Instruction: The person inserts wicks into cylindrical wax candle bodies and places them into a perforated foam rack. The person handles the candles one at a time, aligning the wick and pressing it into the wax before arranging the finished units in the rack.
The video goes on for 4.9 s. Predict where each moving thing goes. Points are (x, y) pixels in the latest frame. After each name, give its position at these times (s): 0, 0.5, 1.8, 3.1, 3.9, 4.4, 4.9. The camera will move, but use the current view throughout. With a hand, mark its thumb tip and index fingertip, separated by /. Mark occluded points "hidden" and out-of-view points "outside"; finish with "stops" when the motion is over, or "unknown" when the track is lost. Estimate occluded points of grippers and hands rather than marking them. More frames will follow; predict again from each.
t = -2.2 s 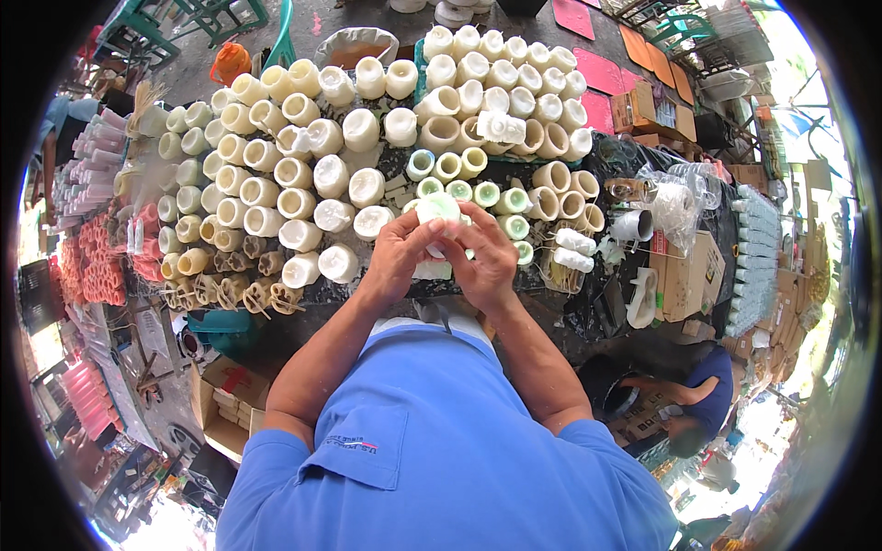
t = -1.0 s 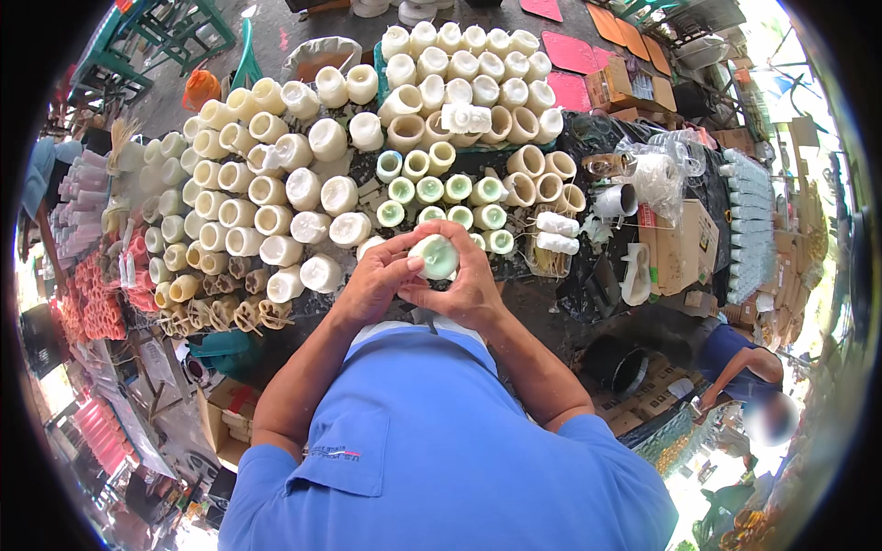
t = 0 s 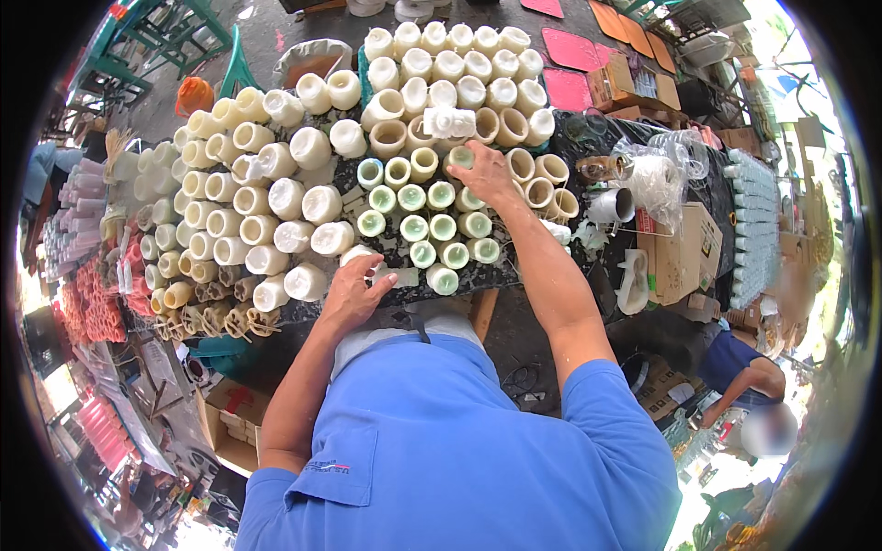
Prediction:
hollow ivory candle mold: (423, 164) (423, 164) (417, 282) (384, 256) (395, 300) stops
thin candle wick: hidden hidden (543, 299) (414, 298) (419, 298) hidden hidden
left hand: (394, 277)/(381, 259) (412, 177)/(417, 168) (422, 304)/(441, 285) (408, 273)/(410, 239) (404, 312)/(411, 280) (404, 319)/(409, 282) (408, 309)/(408, 276)
right hand: (450, 169)/(468, 147) (453, 172)/(479, 151) (540, 316)/(541, 320) (426, 290)/(426, 282) (430, 323)/(423, 308) stops

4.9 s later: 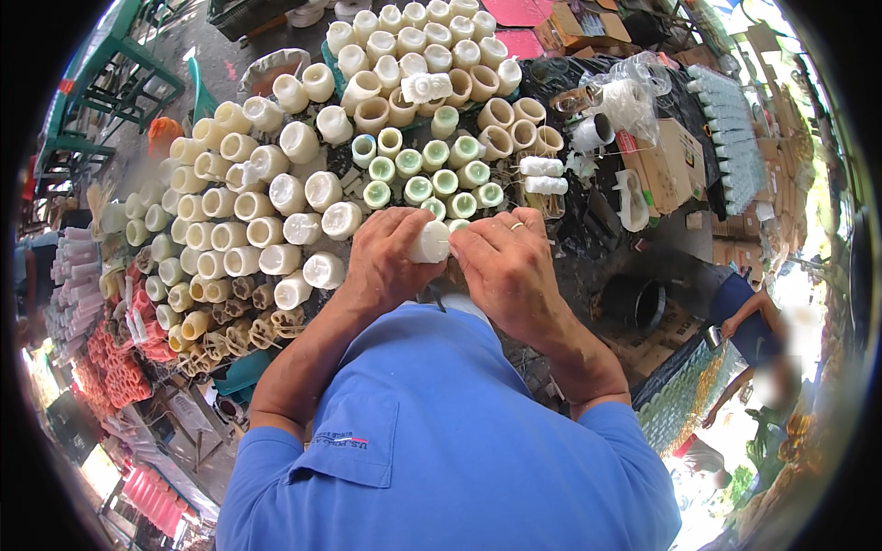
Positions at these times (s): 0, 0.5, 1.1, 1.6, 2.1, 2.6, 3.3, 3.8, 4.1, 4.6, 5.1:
hollow ivory candle mold: (429, 242) (430, 241) (435, 243) (433, 244) (410, 232) (397, 205) (407, 213) (403, 211) (402, 209) (402, 215) (399, 219)
left hand: (437, 253)/(432, 218) (441, 253)/(437, 215) (444, 263)/(438, 217) (441, 262)/(435, 217) (395, 195)/(403, 186) (371, 177)/(401, 170) (384, 194)/(408, 188) (378, 199)/(400, 192) (374, 193)/(397, 188) (355, 186)/(375, 175) (357, 200)/(366, 189)
right hand: (460, 252)/(459, 242) (456, 250)/(456, 245) (461, 252)/(454, 246) (462, 249)/(455, 241) (499, 200)/(512, 177) (411, 217)/(407, 210) (416, 228)/(409, 217) (409, 222)/(403, 212) (401, 224)/(400, 213) (413, 242)/(403, 223) (437, 248)/(434, 233)

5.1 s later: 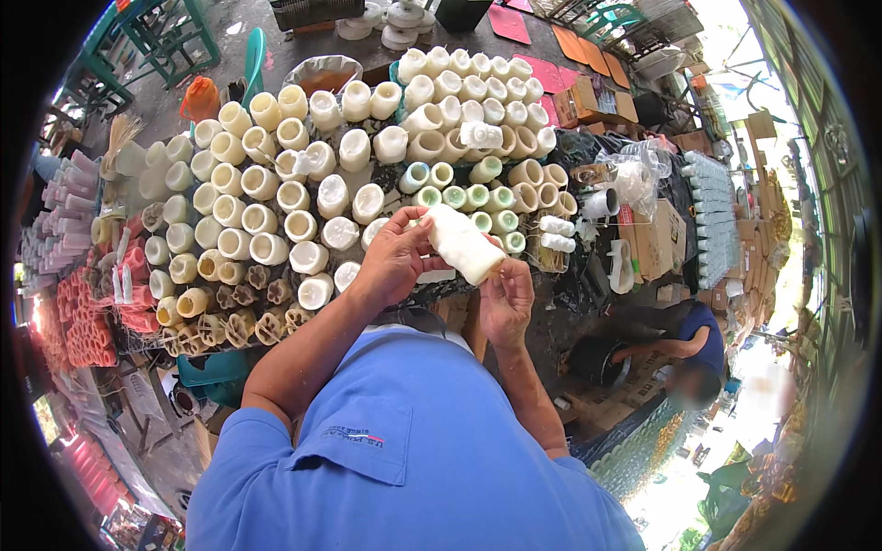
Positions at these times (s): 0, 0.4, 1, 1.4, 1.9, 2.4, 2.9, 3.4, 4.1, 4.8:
hollow ivory candle mold: (462, 244) (461, 240) (485, 194) (462, 173) (462, 177) (454, 180) (463, 172) stops
cylindrical candle mold with green wax: hidden hidden hidden (421, 217) (419, 222) (417, 223) (418, 223) (443, 215) (453, 219) (422, 229)
left hand: (427, 218)/(432, 211) (421, 219)/(428, 216) (449, 190)/(445, 185) (416, 221)/(408, 204) (427, 234)/(411, 220) (426, 237)/(409, 224) (420, 242)/(412, 216) (466, 234)/(440, 195) (454, 258)/(445, 199) (393, 267)/(384, 247)
right hand: (492, 275)/(493, 262) (501, 258)/(503, 251) (493, 211)/(504, 180) (471, 178)/(467, 163) (465, 176)/(467, 171) (461, 183)/(464, 173) (462, 188)/(464, 163) (440, 239)/(446, 202) (453, 243)/(453, 211) (434, 241)/(423, 221)

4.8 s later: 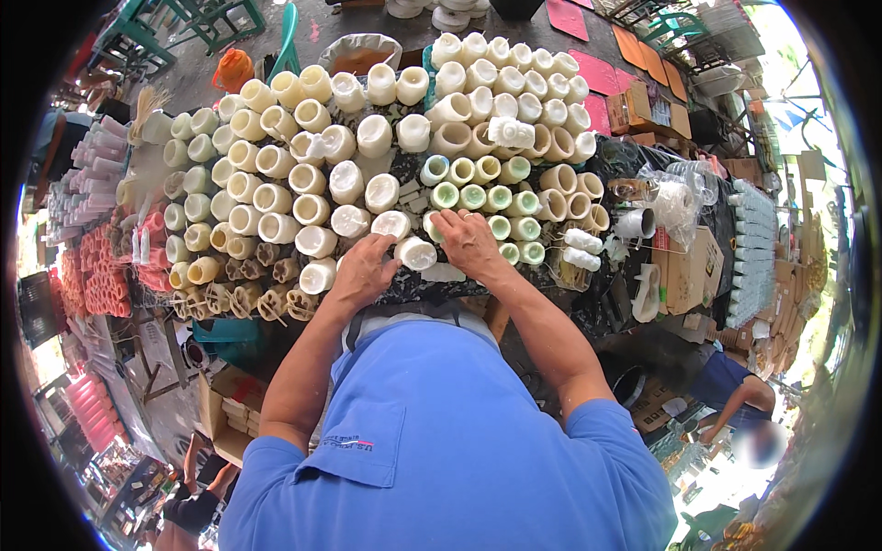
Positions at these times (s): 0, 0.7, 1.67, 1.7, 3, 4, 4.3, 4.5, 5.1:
wide white candle mold: (382, 193) hidden (376, 201) (377, 196) (319, 220) hidden hidden hidden hidden
small white wax piece: hidden hidden hidden hidden hidden (480, 183) (465, 178) (457, 175) (442, 179)
left hand: (398, 263)/(392, 240) (407, 176)/(403, 178) (379, 212)/(382, 193) (378, 209)/(380, 189) (313, 219)/(301, 201) (409, 189)/(404, 175) (430, 170)/(431, 165) stops
right hand: (447, 240)/(438, 217) (451, 244)/(465, 219) (438, 224)/(442, 220) (430, 217)/(433, 214) (377, 197)/(373, 172) (478, 187)/(476, 180) (470, 183)/(474, 173) (460, 181)/(465, 172) (443, 179)/(450, 167)

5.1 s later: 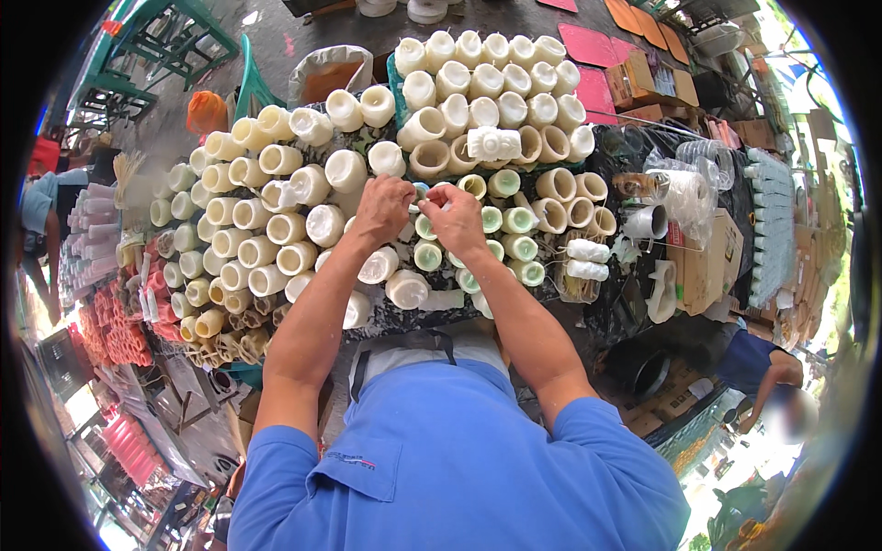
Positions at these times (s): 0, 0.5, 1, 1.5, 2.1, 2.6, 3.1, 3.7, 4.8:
small white wax piece: (425, 205) (448, 207) (414, 198) (429, 200) (414, 200) hidden hidden hidden (388, 259)
left hand: (411, 196)/(410, 196) (408, 187)/(409, 184) (408, 190)/(411, 185) (405, 200)/(407, 197) (406, 201)/(409, 198) (411, 195)/(412, 192) (412, 190)/(413, 187) (411, 188)/(410, 187) (383, 265)/(388, 254)
right hand: (426, 206)/(432, 191) (436, 211)/(438, 207) (408, 202)/(417, 194) (432, 202)/(431, 192) (421, 200)/(422, 192) (427, 215)/(428, 211) (393, 245)/(395, 242) (386, 230)/(384, 225) (393, 275)/(390, 267)

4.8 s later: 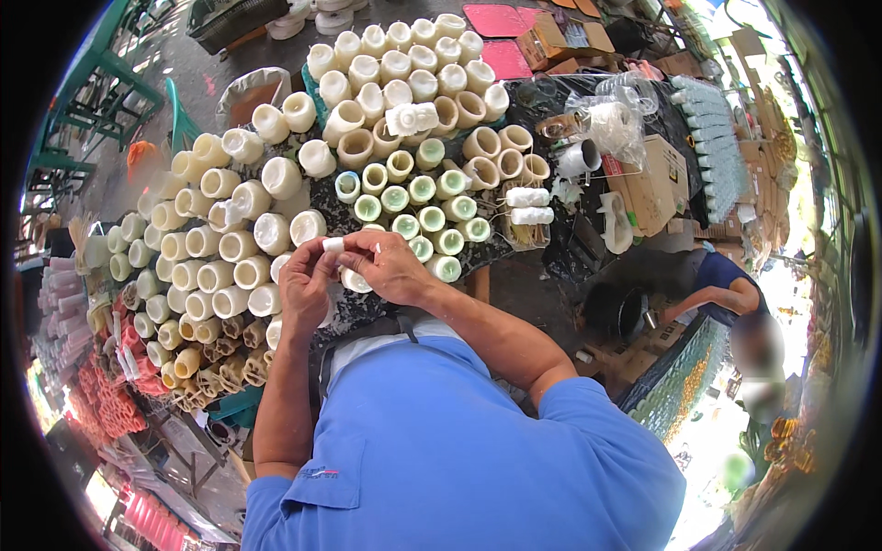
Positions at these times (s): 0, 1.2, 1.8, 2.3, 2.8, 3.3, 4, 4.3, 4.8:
small white wax piece: (333, 244) (353, 281) (378, 300) (382, 287) (351, 300) (336, 303) (327, 349) (335, 339) (342, 344)
left hand: (331, 252)/(334, 241) (349, 291)/(348, 282) (362, 288)/(360, 278) (368, 296)/(363, 286) (349, 316)/(344, 299) (331, 316)/(332, 305) (334, 351)/(332, 331) (333, 343)/(333, 333) (346, 353)/(342, 327)
right hand: (341, 256)/(338, 250) (352, 277)/(353, 276) (365, 275)/(365, 275) (371, 283)/(372, 282) (348, 306)/(344, 299) (332, 312)/(333, 300) (346, 360)/(333, 350) (348, 357)/(334, 345) (358, 348)/(343, 335)

